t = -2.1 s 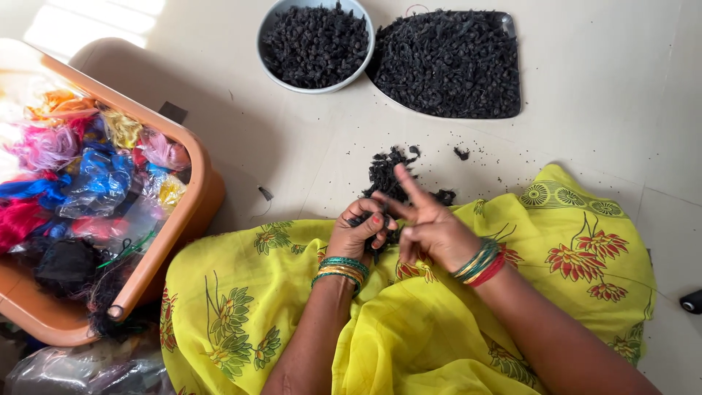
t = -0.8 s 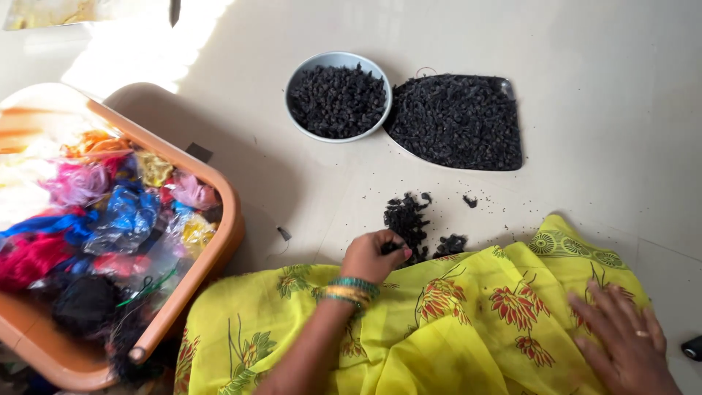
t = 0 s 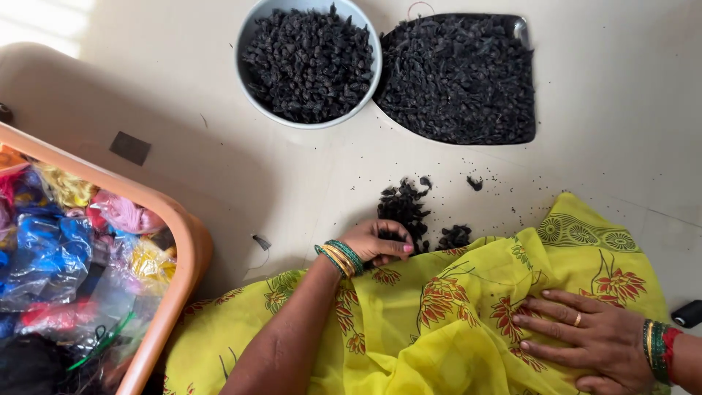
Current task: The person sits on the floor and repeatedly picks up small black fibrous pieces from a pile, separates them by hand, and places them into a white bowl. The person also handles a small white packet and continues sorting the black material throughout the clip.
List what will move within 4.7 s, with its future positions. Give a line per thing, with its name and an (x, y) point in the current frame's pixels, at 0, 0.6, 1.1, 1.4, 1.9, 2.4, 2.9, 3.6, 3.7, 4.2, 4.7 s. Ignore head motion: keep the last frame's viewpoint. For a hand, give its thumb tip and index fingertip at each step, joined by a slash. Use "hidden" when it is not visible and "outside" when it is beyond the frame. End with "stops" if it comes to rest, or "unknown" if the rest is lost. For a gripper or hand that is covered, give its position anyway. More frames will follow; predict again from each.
strand of black fibrous pieces: (389, 237) (401, 269) (425, 289) (424, 291) (417, 282) (428, 296) (451, 365) (423, 346) (421, 346) (417, 328) (405, 307)
left hand: (410, 248)/(410, 246) (419, 284)/(420, 283) (440, 307)/(444, 307) (438, 308)/(442, 308) (434, 304)/(433, 301) (448, 317)/(445, 311) (479, 358)/(479, 344) (452, 316)/(446, 312) (452, 316)/(446, 311) (442, 300)/(436, 296) (409, 267)/(409, 268)
right hand: (571, 373)/(520, 338) (557, 385)/(517, 350) (585, 379)/(550, 365) (586, 373)/(552, 364) (570, 365)/(533, 338) (552, 316)/(544, 301) (506, 206)/(503, 199) (408, 266)/(401, 264) (406, 263)/(402, 261) (429, 200)/(421, 190) (478, 195)/(470, 189)

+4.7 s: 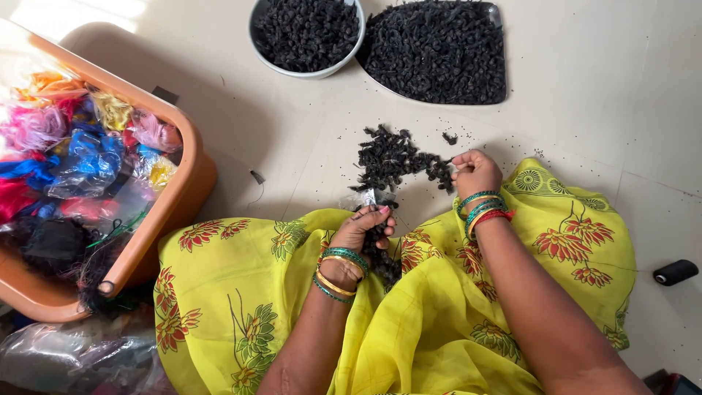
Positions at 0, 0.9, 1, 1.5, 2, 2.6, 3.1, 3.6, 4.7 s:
strand of black fibrous pieces: (380, 248) (379, 242) (378, 241) (382, 234) (382, 234) (374, 231) (381, 234) (378, 226) (364, 225)
left hand: (384, 211)/(385, 213) (381, 202)/(382, 203) (380, 199)/(379, 202) (390, 202)/(391, 202) (389, 206)/(390, 203) (388, 204)/(380, 206) (395, 214)/(394, 209) (396, 217)/(393, 199) (350, 191)/(353, 181)
right hand: (463, 168)/(455, 161) (445, 161)/(442, 151) (441, 165)/(439, 157) (411, 203)/(408, 195) (401, 207)/(405, 203) (424, 204)/(419, 207) (415, 190)/(411, 194) (470, 172)/(467, 152) (394, 225)/(365, 204)

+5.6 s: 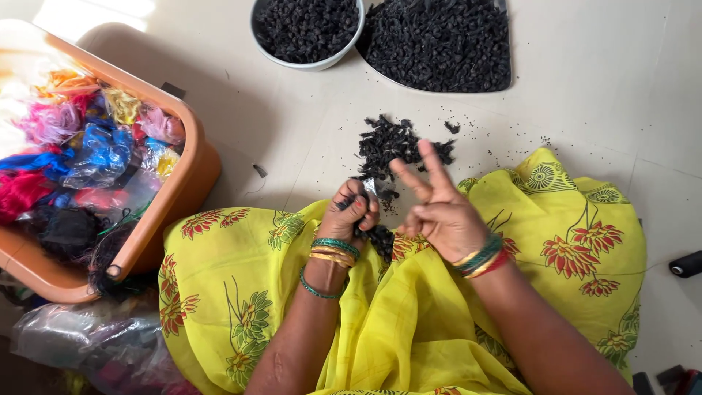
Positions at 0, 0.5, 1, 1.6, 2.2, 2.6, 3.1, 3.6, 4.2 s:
strand of black fibrous pieces: (369, 226) (361, 224) (361, 222) (373, 213) (362, 212) (363, 205) (381, 237) (392, 238) (391, 232)
left hand: (361, 197)/(358, 197) (362, 195)/(358, 189) (353, 187)/(356, 185) (383, 205)/(381, 207) (360, 186)/(359, 187) (382, 198)/(382, 198) (398, 222)/(398, 228) (413, 240)/(410, 244) (403, 231)/(401, 234)
right hand: (419, 210)/(424, 142) (397, 229)/(367, 190) (423, 209)/(404, 186) (524, 158)/(524, 132) (447, 166)/(435, 160) (426, 187)/(420, 152) (494, 180)/(489, 201) (400, 211)/(399, 217) (409, 212)/(397, 201)

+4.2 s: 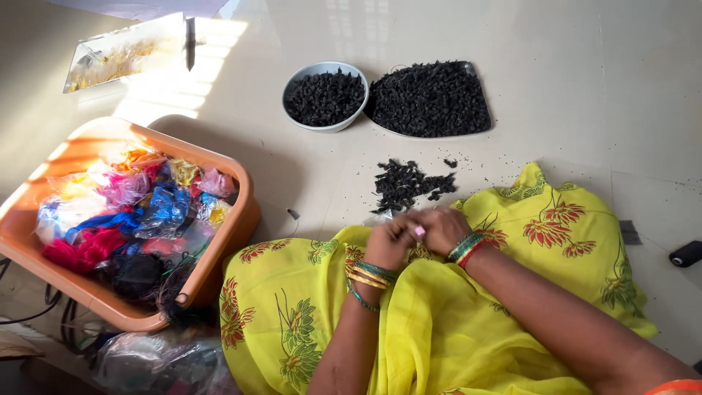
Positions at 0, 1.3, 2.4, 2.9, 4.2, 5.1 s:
strand of black fibrous pieces: (409, 238) (386, 225) (402, 224) (401, 226) (396, 231) (396, 221)
left hand: (418, 231)/(417, 235) (383, 212)/(379, 207) (407, 226)/(407, 218) (409, 228)/(407, 223) (399, 217)/(398, 217) (411, 223)/(400, 212)
right hand: (423, 224)/(412, 217) (491, 199)/(488, 193) (422, 221)/(419, 221) (414, 228)/(423, 242) (423, 213)/(421, 221) (413, 224)/(415, 221)

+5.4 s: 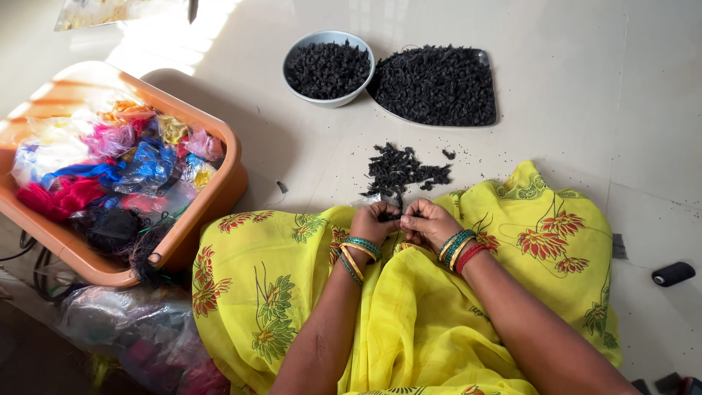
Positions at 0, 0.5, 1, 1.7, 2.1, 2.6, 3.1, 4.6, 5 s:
left hand: (402, 224)/(398, 215) (403, 221)/(401, 218) (389, 217)/(384, 214) (405, 217)/(402, 216) (404, 218)/(402, 215) (406, 222)/(400, 217) (401, 214)/(394, 212) (398, 218)/(396, 217) (398, 216)/(397, 217)
right hand: (405, 218)/(409, 217) (409, 218)/(409, 212) (413, 218)/(413, 210) (408, 222)/(411, 214) (408, 220)/(411, 219) (406, 218)/(410, 227) (406, 213)/(407, 225) (401, 218)/(406, 218) (399, 217)/(394, 220)

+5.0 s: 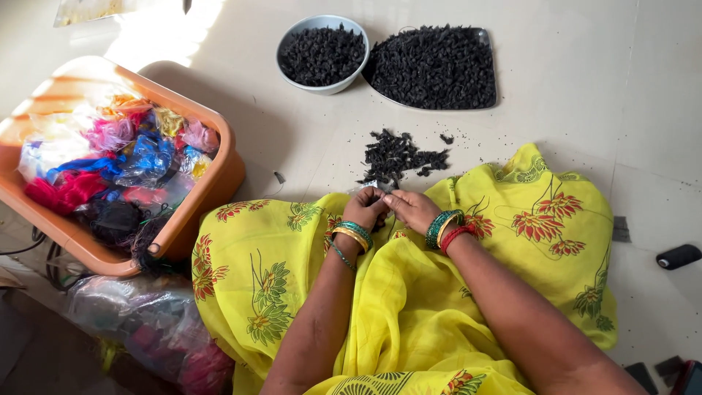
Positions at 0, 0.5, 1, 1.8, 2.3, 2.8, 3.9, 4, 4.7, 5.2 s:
left hand: (388, 199)/(387, 200) (375, 188)/(375, 189) (386, 196)/(376, 175) (393, 197)/(389, 185) (390, 201)/(389, 199) (376, 191)/(371, 192) (391, 192)/(387, 202) (392, 193)/(388, 202) (395, 210)/(381, 185) (389, 202)/(387, 197)
right hand: (387, 199)/(384, 203) (405, 196)/(406, 212) (389, 204)/(387, 197) (395, 198)/(396, 195) (389, 197)/(394, 204) (399, 194)/(406, 213) (397, 198)/(395, 196) (397, 198)/(396, 194) (391, 206)/(395, 206) (392, 205)/(397, 200)

